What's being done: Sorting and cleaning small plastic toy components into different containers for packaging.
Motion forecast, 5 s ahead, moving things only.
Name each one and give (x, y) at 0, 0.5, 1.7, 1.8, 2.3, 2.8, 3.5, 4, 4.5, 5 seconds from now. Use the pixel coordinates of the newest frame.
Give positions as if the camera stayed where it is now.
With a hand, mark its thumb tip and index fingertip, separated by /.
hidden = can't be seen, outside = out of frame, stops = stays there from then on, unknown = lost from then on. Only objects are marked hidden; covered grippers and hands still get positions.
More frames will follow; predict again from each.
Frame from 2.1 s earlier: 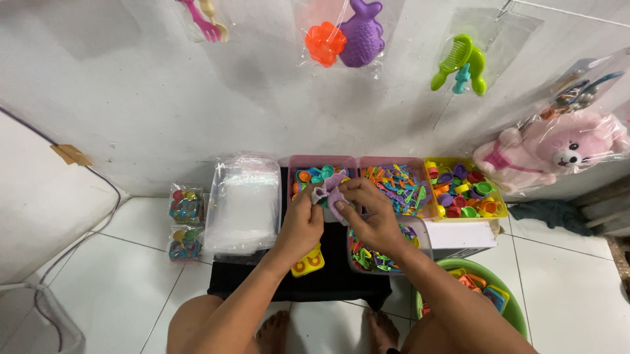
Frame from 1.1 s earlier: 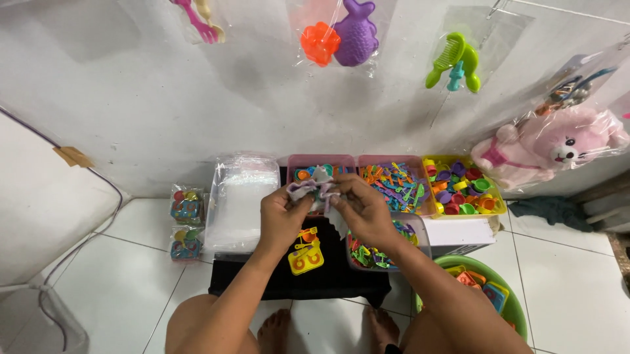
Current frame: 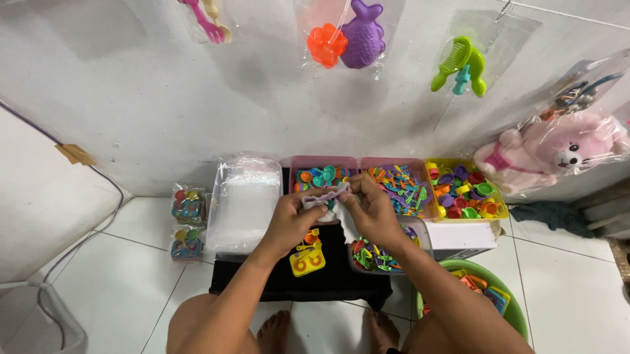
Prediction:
purple and white cloth: (328, 200) (330, 202) (317, 194) (313, 191) (286, 183) (289, 191) (314, 204) (313, 214) (313, 214) (328, 222)
teal toy pan: (331, 205) (328, 207) (321, 201) (322, 202) (318, 227) (310, 240) hidden hidden hidden hidden
purple toy utensil piece: hidden hidden hidden hidden hidden hidden hidden hidden (370, 207) (333, 216)
left hand: (324, 208)/(326, 193) (320, 193)/(328, 198) (306, 195)/(308, 186) (308, 196)/(310, 182) (257, 170)/(264, 177) (272, 191)/(270, 181) (289, 206)/(289, 184) (293, 213)/(293, 197) (292, 208)/(300, 193) (317, 210)/(329, 200)
right hand: (340, 197)/(345, 202) (342, 195)/(345, 204) (338, 201)/(339, 188) (331, 209)/(334, 202) (332, 228)/(332, 224) (325, 227)/(323, 230) (394, 233)/(390, 234) (389, 233)/(386, 237) (383, 215)/(382, 209) (340, 223)/(337, 224)

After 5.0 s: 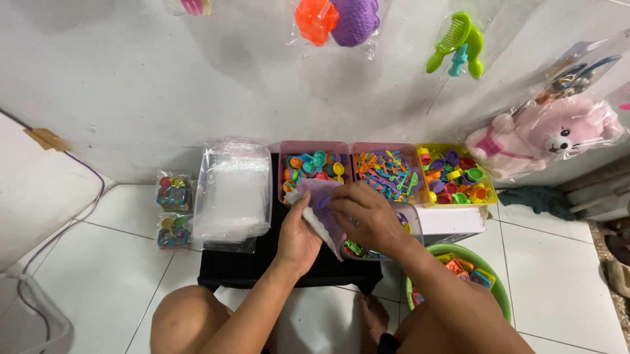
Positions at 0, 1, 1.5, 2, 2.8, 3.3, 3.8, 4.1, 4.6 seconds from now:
purple and white cloth: (319, 206) (317, 202) (310, 195) (313, 203) (311, 196) (307, 198) (305, 201) (299, 197) (302, 213)
purple toy utensil piece: (324, 201) hidden hidden hidden hidden hidden hidden (330, 245) (330, 245)
left hand: (307, 194)/(320, 184) (312, 198)/(322, 191) (311, 203)/(321, 197) (308, 202)/(319, 195) (309, 202)/(319, 200) (306, 201)/(316, 200) (245, 177)/(273, 166) (279, 201)/(275, 181) (278, 195)/(281, 187)
right hand: (331, 208)/(328, 209) (332, 198)/(330, 202) (322, 202)/(319, 204) (326, 204)/(321, 208) (318, 209)/(316, 212) (317, 202)/(316, 205) (327, 216)/(330, 213) (337, 224)/(340, 217) (387, 226)/(387, 224)

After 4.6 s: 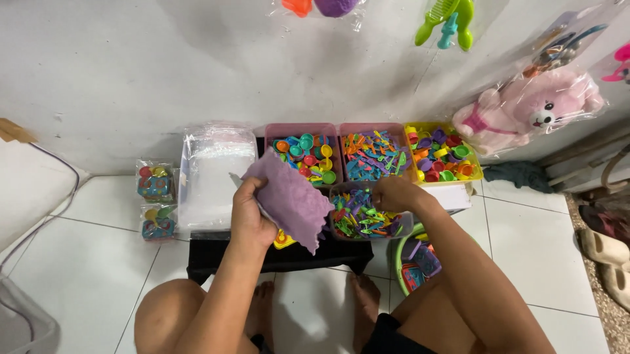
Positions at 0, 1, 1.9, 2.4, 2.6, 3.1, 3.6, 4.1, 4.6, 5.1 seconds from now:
purple and white cloth: (289, 199) (289, 190) (302, 185) (305, 201) (303, 198) (300, 194) (304, 205) stops
green toy utensil piece: hidden (359, 183) (309, 183) (314, 187) (311, 190) (305, 196) (311, 186) (312, 189) stops
left hand: (263, 182)/(267, 173) (271, 189)/(271, 172) (276, 184)/(294, 171) (296, 189)/(306, 179) (299, 192)/(308, 183) (294, 192)/(308, 182) stops
right hand: (378, 208)/(377, 206) (367, 183)/(367, 176) (303, 209)/(302, 205) (324, 186)/(326, 182) (315, 194)/(313, 191) (315, 206)/(307, 210) (322, 188)/(315, 196) (323, 191)/(316, 198) (323, 192)/(317, 195) (320, 195)/(316, 198)

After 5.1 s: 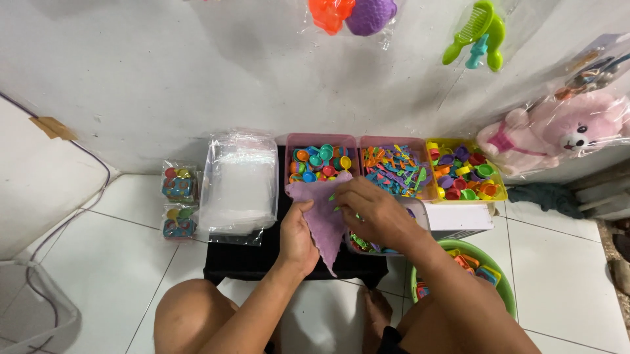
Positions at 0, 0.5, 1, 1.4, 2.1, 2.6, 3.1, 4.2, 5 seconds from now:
purple and white cloth: (324, 213) (324, 214) (325, 213) (324, 213) (323, 212) (321, 212) (321, 216) (288, 194) (306, 265)
green toy utensil piece: (335, 202) (336, 200) (337, 199) (340, 199) (337, 199) (339, 199) (334, 209) (325, 227) (321, 229)
left hand: (314, 198)/(326, 190) (315, 198)/(327, 192) (318, 198)/(328, 193) (318, 199)/(329, 190) (314, 200)/(326, 192) (308, 198)/(322, 193) (311, 200)/(324, 196) (268, 183)/(277, 175) (247, 197)/(267, 180)
right hand: (343, 204)/(338, 206) (346, 205)/(345, 205) (349, 202)/(347, 207) (351, 202)/(350, 206) (343, 207)/(342, 207) (344, 202)/(343, 203) (338, 214)/(340, 213) (332, 221)/(330, 222) (337, 258)/(318, 256)

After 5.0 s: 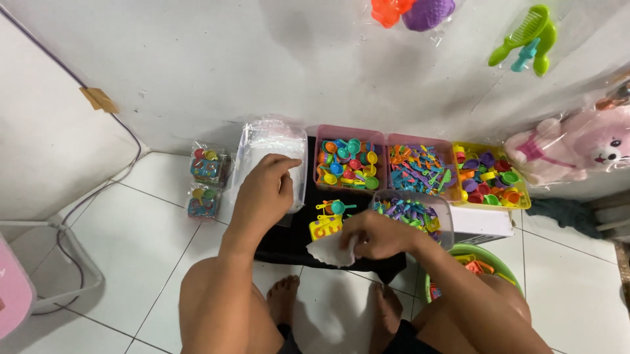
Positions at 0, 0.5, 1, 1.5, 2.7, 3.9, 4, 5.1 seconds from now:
purple and white cloth: (332, 251) (281, 238) (297, 237) stops
clear plastic bag: hidden hidden (282, 181) (307, 184) (354, 223) (358, 223) (358, 223) (357, 202)
left hand: (283, 179)/(302, 165) (270, 164)/(268, 144) (286, 160)/(280, 136) (313, 179)/(314, 173) (370, 209)/(367, 205) (372, 206)/(365, 208) (371, 205)/(369, 206) (374, 193)/(346, 150)
right hand: (360, 248)/(341, 245) (312, 247)/(291, 236) (284, 208)/(289, 212) (320, 198)/(318, 160) (385, 195)/(381, 191) (388, 183)/(378, 179) (383, 187)/(376, 180) (370, 180)/(363, 176)

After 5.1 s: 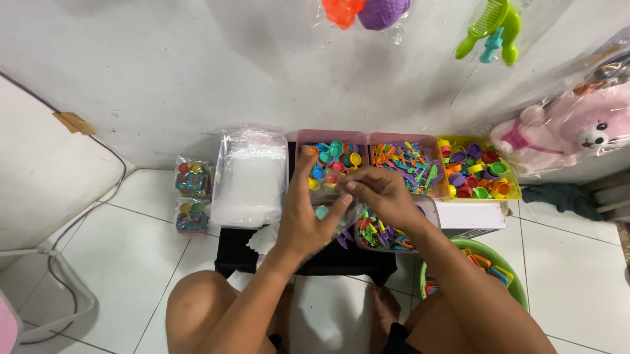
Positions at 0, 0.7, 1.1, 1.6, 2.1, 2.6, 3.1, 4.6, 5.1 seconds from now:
clear plastic bag: (335, 208) (309, 189) (305, 185) (305, 186) (310, 195) (356, 183) (356, 188) (356, 195) (357, 194)
yellow toy stove: (314, 239) (314, 239) (305, 233) (311, 233) (345, 232) (407, 162) (386, 156) (369, 167) (368, 171)
left hand: (348, 198)/(318, 157) (284, 164)/(285, 161) (287, 166)/(287, 162) (292, 169)/(289, 158) (288, 170)/(293, 163) (348, 171)/(349, 167) (353, 181)/(356, 177) (351, 181)/(350, 175) (349, 179)/(344, 156)
right hand: (349, 184)/(342, 180) (330, 201)/(327, 197) (306, 244)/(301, 235) (307, 246)/(305, 214) (332, 222)/(332, 210) (406, 156)/(410, 143) (397, 149)/(404, 134) (386, 163)/(381, 150) (372, 175)/(374, 158)

